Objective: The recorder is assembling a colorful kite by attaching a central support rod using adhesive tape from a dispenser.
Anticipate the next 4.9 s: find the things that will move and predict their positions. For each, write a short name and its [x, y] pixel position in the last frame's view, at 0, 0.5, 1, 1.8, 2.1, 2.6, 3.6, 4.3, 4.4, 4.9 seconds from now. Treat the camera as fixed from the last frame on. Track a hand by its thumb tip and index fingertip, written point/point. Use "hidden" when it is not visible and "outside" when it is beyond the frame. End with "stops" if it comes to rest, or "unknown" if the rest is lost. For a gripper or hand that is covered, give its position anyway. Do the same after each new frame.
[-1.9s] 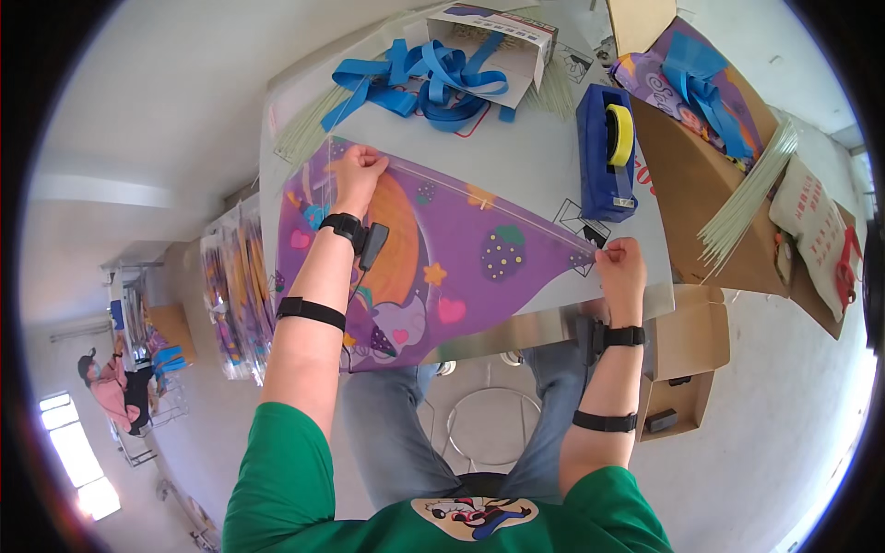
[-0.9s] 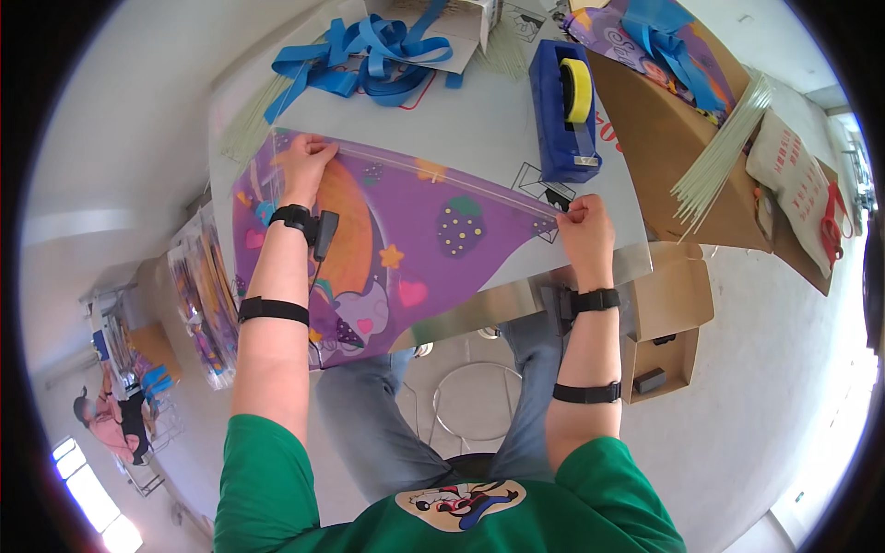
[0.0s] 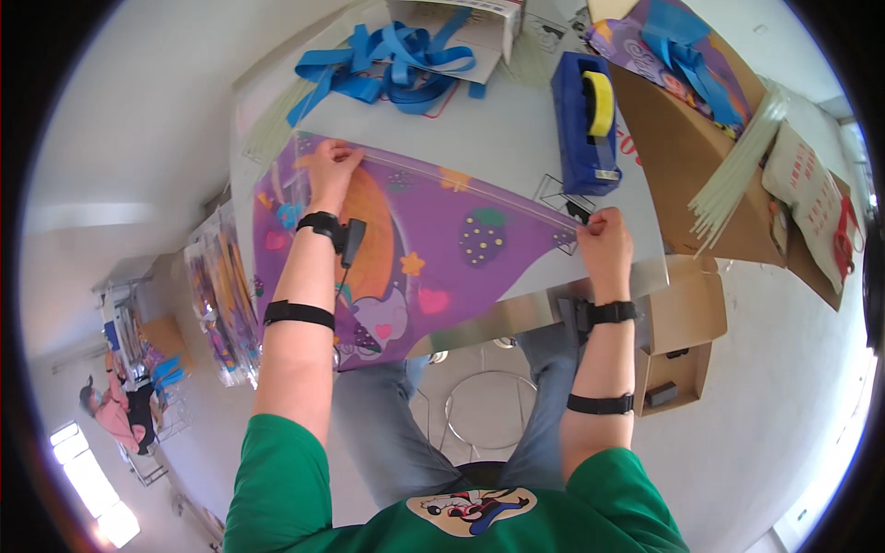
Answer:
left hand: [360, 151]/[345, 144] [363, 150]/[346, 142] [367, 153]/[347, 144] [368, 152]/[349, 142] [368, 152]/[350, 142] [370, 153]/[349, 142] [367, 150]/[345, 143] [389, 172]/[379, 141] [367, 163]/[356, 137] [322, 210]/[316, 212]
right hand: [582, 230]/[596, 221] [583, 230]/[597, 222] [584, 228]/[597, 219] [585, 229]/[608, 234] [581, 232]/[606, 235] [575, 231]/[594, 231] [565, 232]/[580, 235] [564, 228]/[576, 230] [562, 225]/[574, 227] [561, 195]/[569, 204]

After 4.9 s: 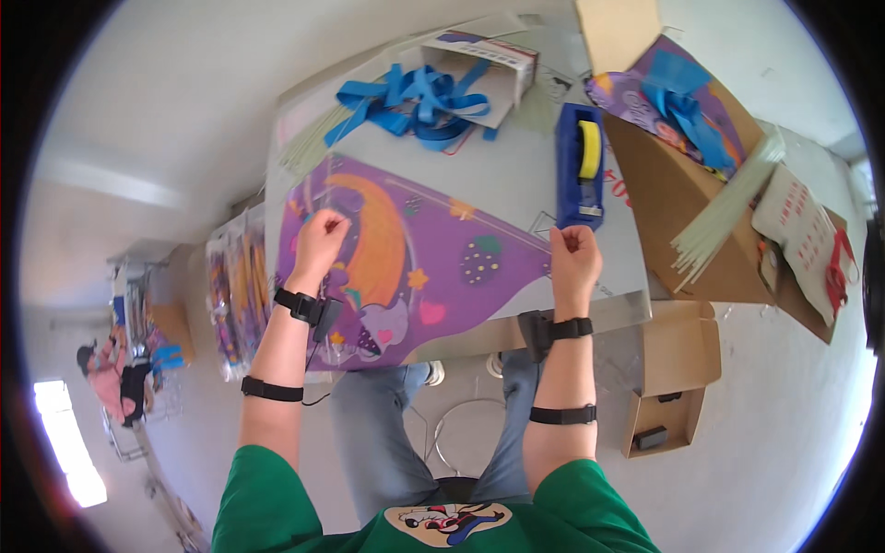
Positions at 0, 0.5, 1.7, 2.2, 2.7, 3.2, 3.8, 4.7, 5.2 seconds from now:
piece of clear tape: hidden hidden [564, 229] [477, 232] [461, 223] stops
left hand: [345, 223]/[339, 224] [558, 214]/[567, 197] [555, 212]/[558, 197] [470, 226]/[470, 228] [452, 211]/[456, 220] [466, 212]/[464, 204] [467, 206]/[471, 199] stops
right hand: [553, 230]/[561, 239] [596, 212]/[604, 206] [588, 237]/[583, 240] [486, 241]/[484, 240] [469, 238]/[466, 235] [470, 234]/[470, 232] [470, 237]/[467, 225] stops

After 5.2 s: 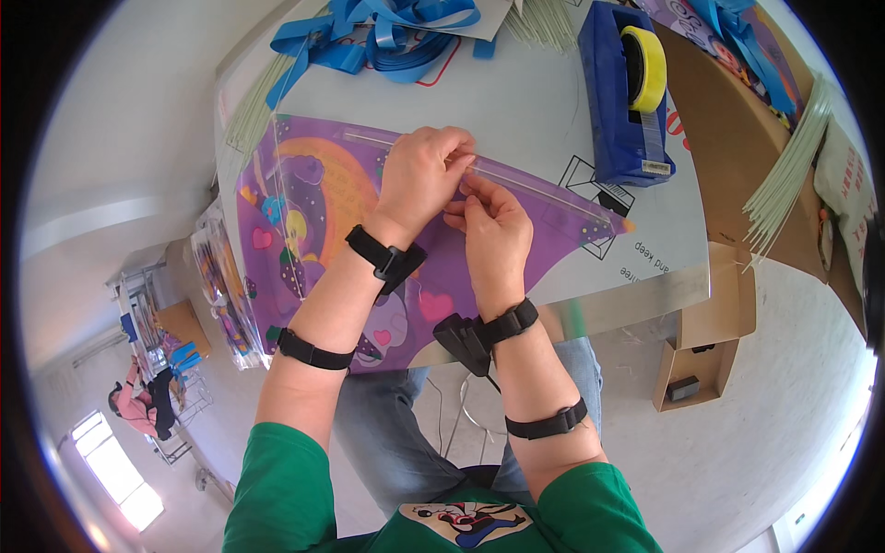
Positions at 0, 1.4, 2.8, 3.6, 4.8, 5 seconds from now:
piece of clear tape: hidden hidden [645, 145] [634, 179] [461, 180] [448, 165]
left hand: [466, 156]/[465, 146] [439, 192]/[467, 166] [485, 233]/[500, 176] [602, 197]/[641, 155] [452, 163]/[455, 162] [432, 155]/[433, 157]
right hand: [472, 195]/[466, 179] [482, 197]/[481, 188] [646, 159]/[652, 151] [644, 193]/[635, 198] [468, 195]/[468, 182] [440, 207]/[457, 177]

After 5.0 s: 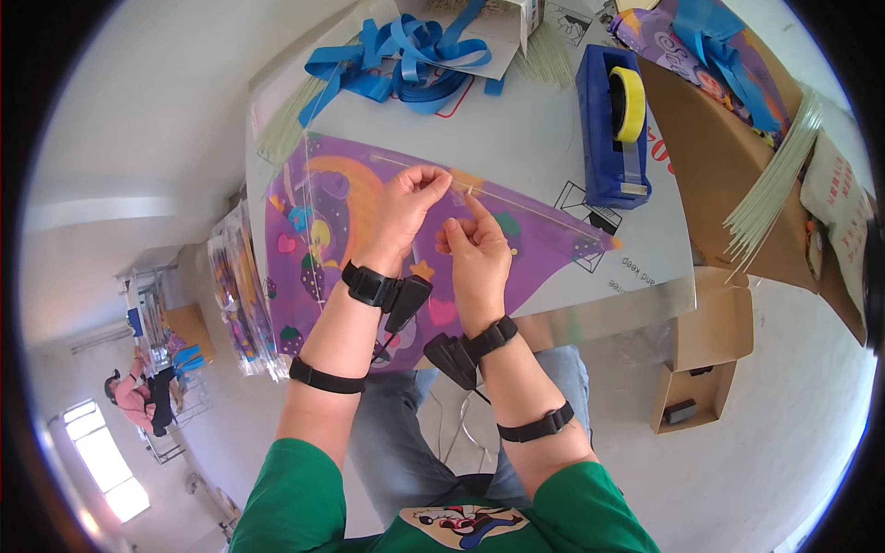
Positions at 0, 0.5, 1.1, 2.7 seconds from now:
left hand: [446, 178]/[446, 180] [449, 173]/[451, 171] [458, 181]/[456, 176] [459, 191]/[456, 176]
right hand: [451, 223]/[467, 199] [481, 216]/[486, 202] [496, 210]/[497, 202] unknown

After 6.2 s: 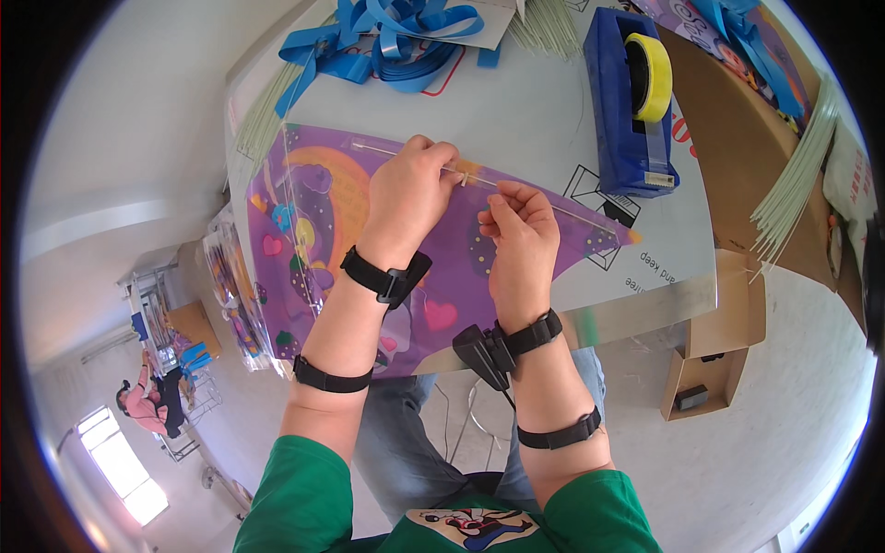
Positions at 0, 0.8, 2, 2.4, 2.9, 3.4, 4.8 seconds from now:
purple printed kite sheet: [393, 245] [393, 245] [393, 245] [393, 245] [393, 245] [364, 260] [425, 268]

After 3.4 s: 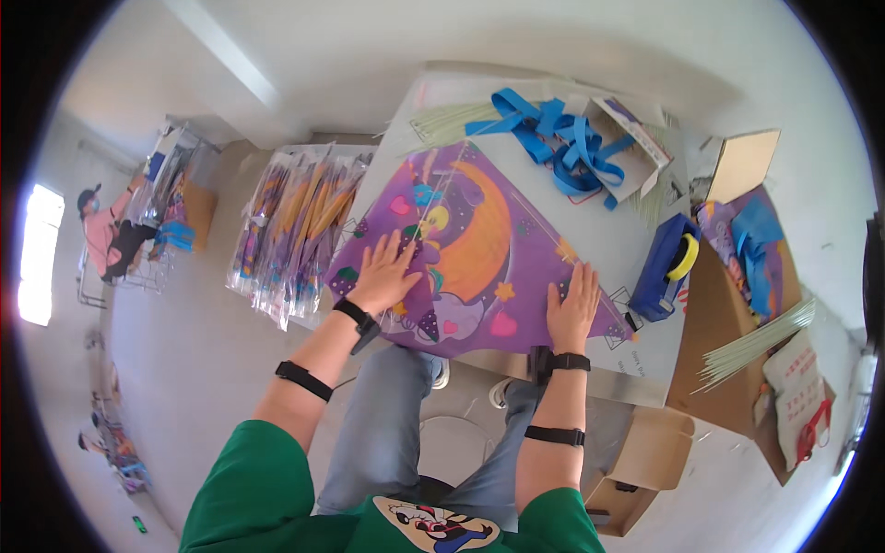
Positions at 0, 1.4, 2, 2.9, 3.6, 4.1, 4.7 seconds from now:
purple printed kite sheet: [463, 263] [501, 294] [503, 298] [466, 281] [490, 303] [476, 288] [466, 283]
thin pale kite rod: [425, 218] [425, 218] [466, 270] [551, 252] [586, 298] [463, 242] [413, 226]
left hand: [419, 276]/[414, 241] [429, 329]/[435, 284] [439, 329]/[443, 301] [363, 246]/[371, 247] [457, 300]/[451, 266] [451, 269]/[453, 252] [422, 254]/[426, 234]
right hand: [559, 284]/[583, 264] [570, 336]/[584, 320] [458, 333]/[472, 337] [570, 342]/[573, 344] [614, 385]/[617, 385] [526, 277]/[526, 275] [492, 231]/[494, 228]

